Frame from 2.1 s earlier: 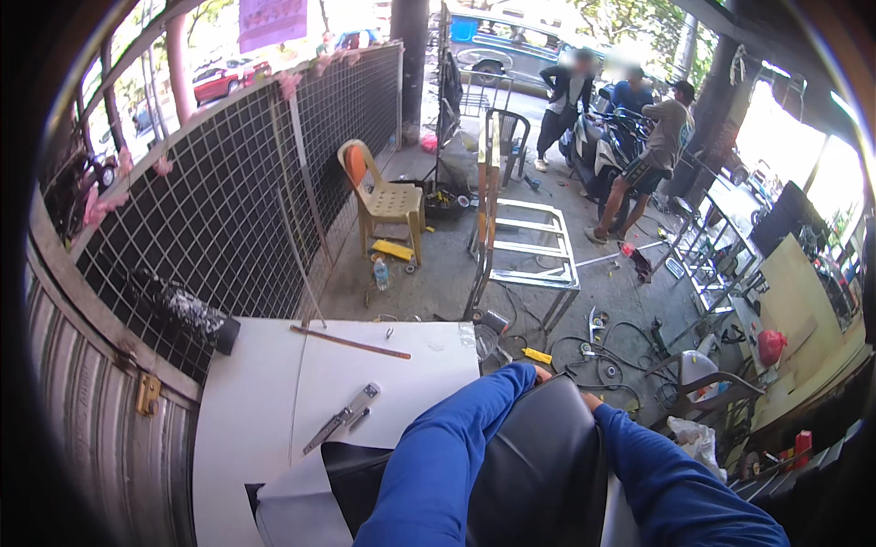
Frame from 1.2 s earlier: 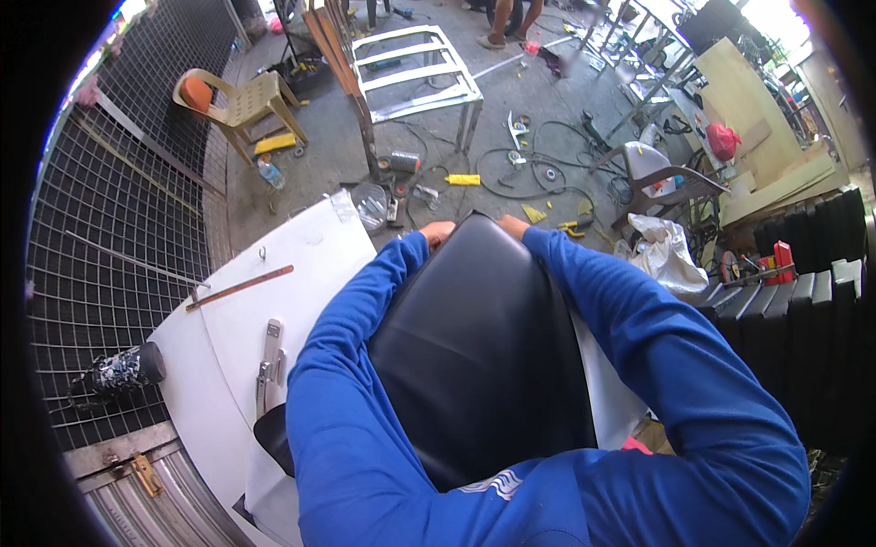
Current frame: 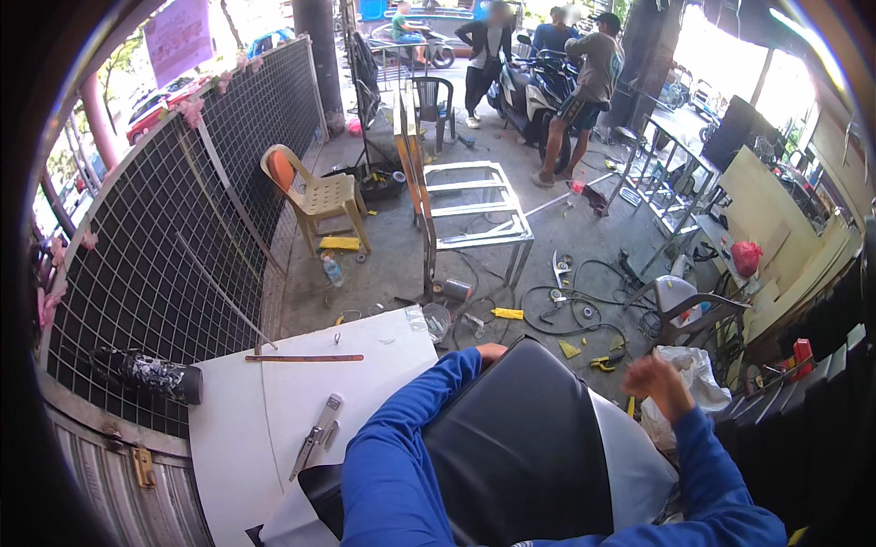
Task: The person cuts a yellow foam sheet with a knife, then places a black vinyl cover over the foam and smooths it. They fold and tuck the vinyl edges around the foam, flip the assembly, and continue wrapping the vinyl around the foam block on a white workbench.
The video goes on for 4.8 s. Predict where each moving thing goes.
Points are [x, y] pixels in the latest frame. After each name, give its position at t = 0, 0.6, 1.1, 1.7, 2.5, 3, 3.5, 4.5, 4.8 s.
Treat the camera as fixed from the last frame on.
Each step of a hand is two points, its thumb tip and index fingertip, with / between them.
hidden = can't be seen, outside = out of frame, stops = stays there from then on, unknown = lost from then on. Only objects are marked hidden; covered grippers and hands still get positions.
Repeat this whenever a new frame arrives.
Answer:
black vinyl-covered foam cushion with plywood backing: [509, 458] [492, 480] [440, 537] [444, 523] [462, 525] [481, 538] [487, 525] [446, 510] [451, 493]
left hand: [515, 363]/[513, 366] [462, 351]/[450, 360] [386, 469]/[363, 440] [580, 480]/[578, 458] [599, 464]/[596, 459] [612, 464]/[603, 457] [605, 461]/[593, 460] [602, 412]/[598, 408] [610, 472]/[584, 463]
right hand: [660, 355]/[636, 372] [664, 438]/[625, 447] [576, 440]/[543, 449] [583, 441]/[550, 446] [583, 436]/[560, 441] [595, 433]/[573, 440] [580, 528]/[595, 504] [583, 455]/[576, 459] [577, 460]/[568, 466]

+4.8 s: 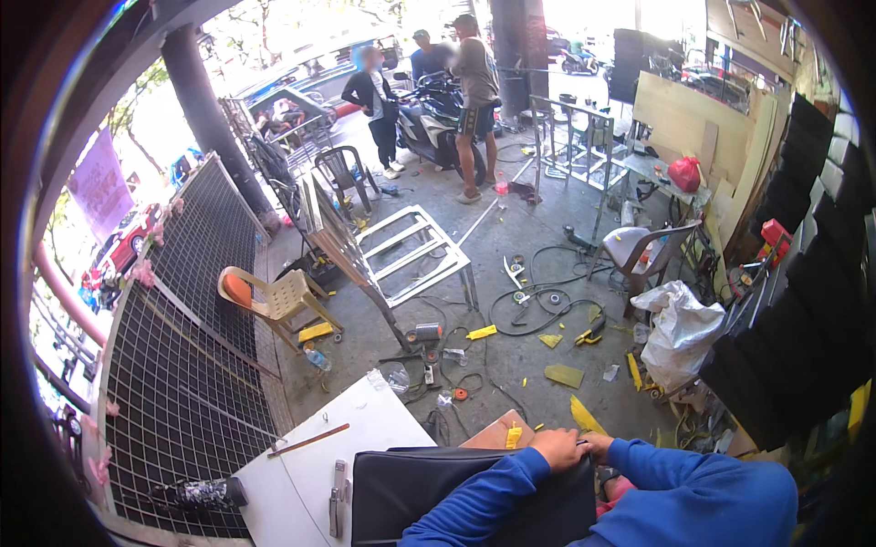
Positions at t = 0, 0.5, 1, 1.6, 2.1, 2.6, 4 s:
black vinyl-covered foam cushion with plywood backing: [468, 506] [482, 521] outside outside outside outside [499, 546]
left hand: [590, 443]/[567, 443] [651, 453]/[624, 458] [690, 461]/[679, 465] outside unknown
right hand: [575, 438]/[572, 447] [584, 437]/[583, 448] [540, 426]/[537, 441] [605, 449]/[611, 460] [608, 481]/[589, 511] [595, 400]/[580, 416] [483, 378]/[488, 372]

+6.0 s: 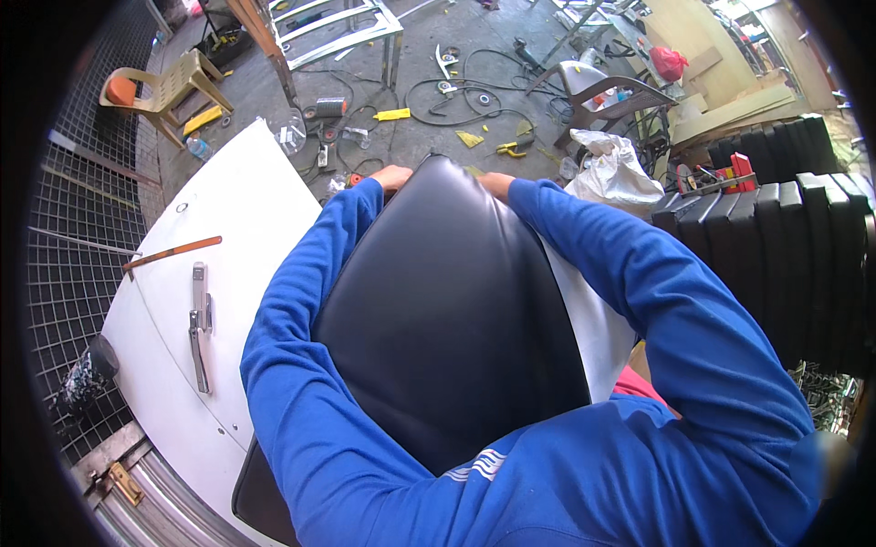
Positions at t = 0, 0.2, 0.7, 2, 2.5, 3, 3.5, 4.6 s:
black vinyl-covered foam cushion with plywood backing: [441, 321] [443, 315] [423, 353] [500, 426] [461, 415] [430, 414] [433, 394] [409, 458]
left hand: [421, 188]/[420, 178] [419, 187]/[411, 187] [268, 208]/[265, 235] [565, 314]/[558, 306] [568, 308]/[545, 305] [572, 294]/[546, 276] [564, 206]/[546, 192] outside
right hand: [455, 191]/[454, 190] [451, 190]/[463, 193] [626, 273]/[600, 282] [490, 262]/[473, 294] [570, 314]/[577, 302] [527, 372]/[531, 358] [551, 282]/[542, 286] [422, 272]/[411, 283]

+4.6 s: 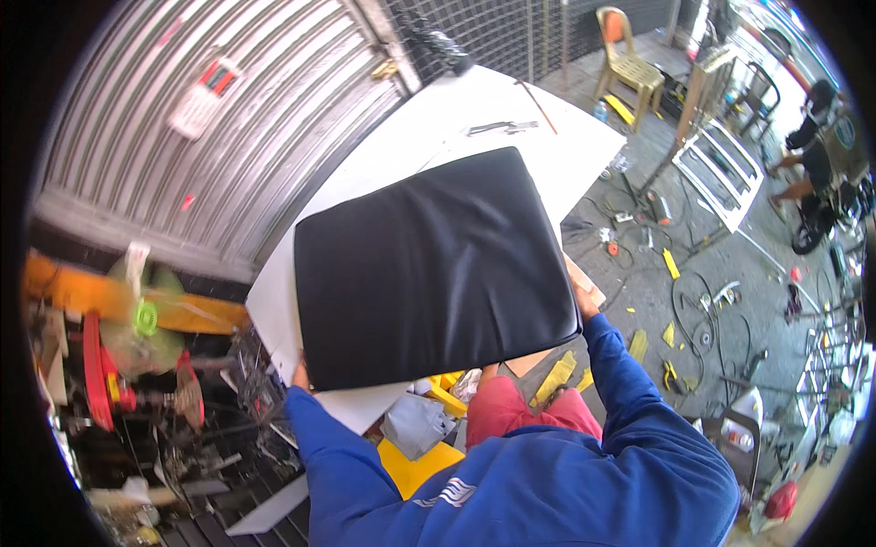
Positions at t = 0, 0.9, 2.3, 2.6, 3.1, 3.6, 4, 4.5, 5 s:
black vinyl-covered foam cushion with plywood backing: [431, 273] [412, 282] [398, 208] [408, 199] [414, 204] [405, 231] [384, 243] [384, 250] [383, 260]
left hand: [291, 347]/[297, 355] [359, 284]/[340, 265] [503, 206]/[493, 176] [508, 206]/[497, 180] [510, 203]/[497, 174] [488, 306]/[468, 305] [418, 350]/[422, 363] [423, 362]/[434, 374] [427, 370]/[416, 379]
right hand: [568, 273]/[557, 275] [569, 249]/[582, 244] [516, 186]/[527, 200] [520, 187]/[529, 201] [518, 190]/[527, 204] [506, 181]/[520, 186] [416, 328]/[395, 324] [400, 328]/[376, 314] [426, 319]/[395, 303]

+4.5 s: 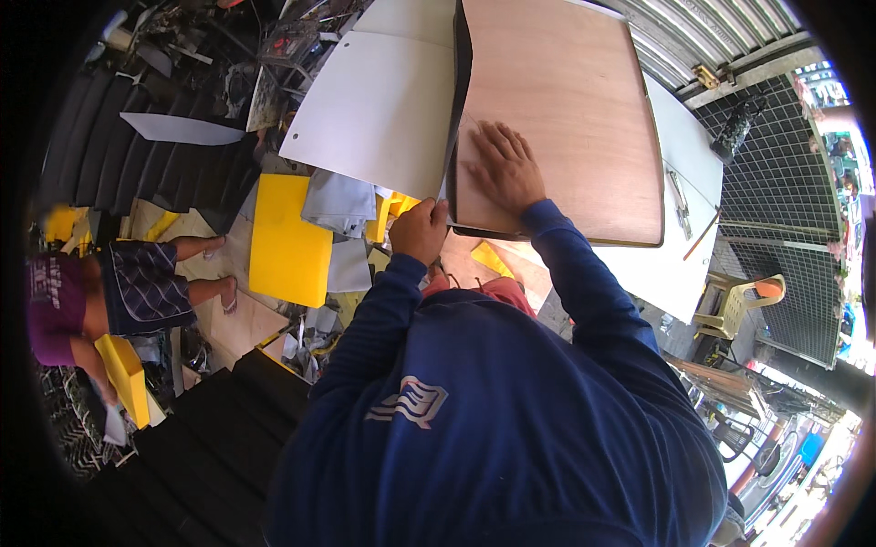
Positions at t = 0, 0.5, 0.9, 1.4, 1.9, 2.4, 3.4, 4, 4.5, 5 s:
black vinyl-covered foam cushion with plywood backing: [554, 123] [541, 123] [543, 126] [549, 120] [551, 114] [550, 114] [551, 121] [536, 120] [544, 107] [545, 112]
left hand: [444, 203]/[433, 217] [438, 211]/[421, 203] [560, 50]/[558, 34] [564, 33]/[550, 16] [584, 34]/[569, 22] [586, 32]/[580, 27] [609, 45]/[590, 26] [574, 13]/outside [438, 15]/[432, 19] [442, 8]/[439, 11]
right hand: [474, 164]/[478, 132] [496, 191]/[502, 152] [611, 44]/[624, 36] [607, 42]/[607, 44] [612, 45]/[611, 50] [607, 43]/[602, 47] [618, 36]/[616, 36] [613, 20]/[613, 23] [467, 11]/[466, 2] [466, 16]/[463, 5]

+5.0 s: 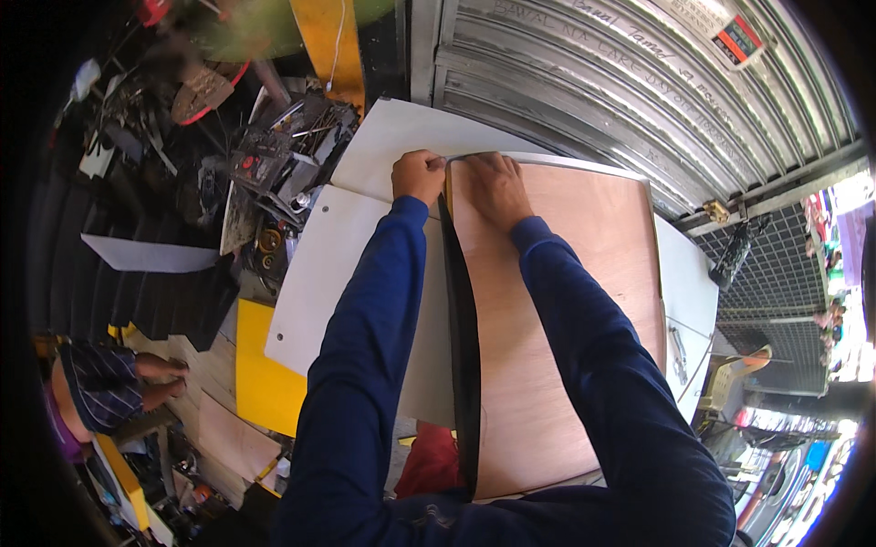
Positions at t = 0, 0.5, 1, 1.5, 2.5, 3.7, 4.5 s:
black vinyl-covered foam cushion with plywood backing: [561, 315] [564, 313] [560, 388] [590, 390] [522, 258] [567, 330] [558, 338]
metal stapler: [679, 353] [679, 353] [679, 353] [679, 353] hidden [670, 416] [562, 466]
left hand: [441, 160]/[437, 161] [445, 155]/[440, 150] [526, 500]/[529, 482] [521, 453]/[512, 449] [509, 448]/[519, 438] [534, 399]/[569, 342] [571, 413]/[597, 363]
right hand: [473, 178]/[469, 160] [466, 180]/[466, 158] [575, 453]/[578, 423] [583, 433]/[590, 429] [550, 449]/[547, 439] [680, 397]/[675, 382] [550, 444]/[567, 442]

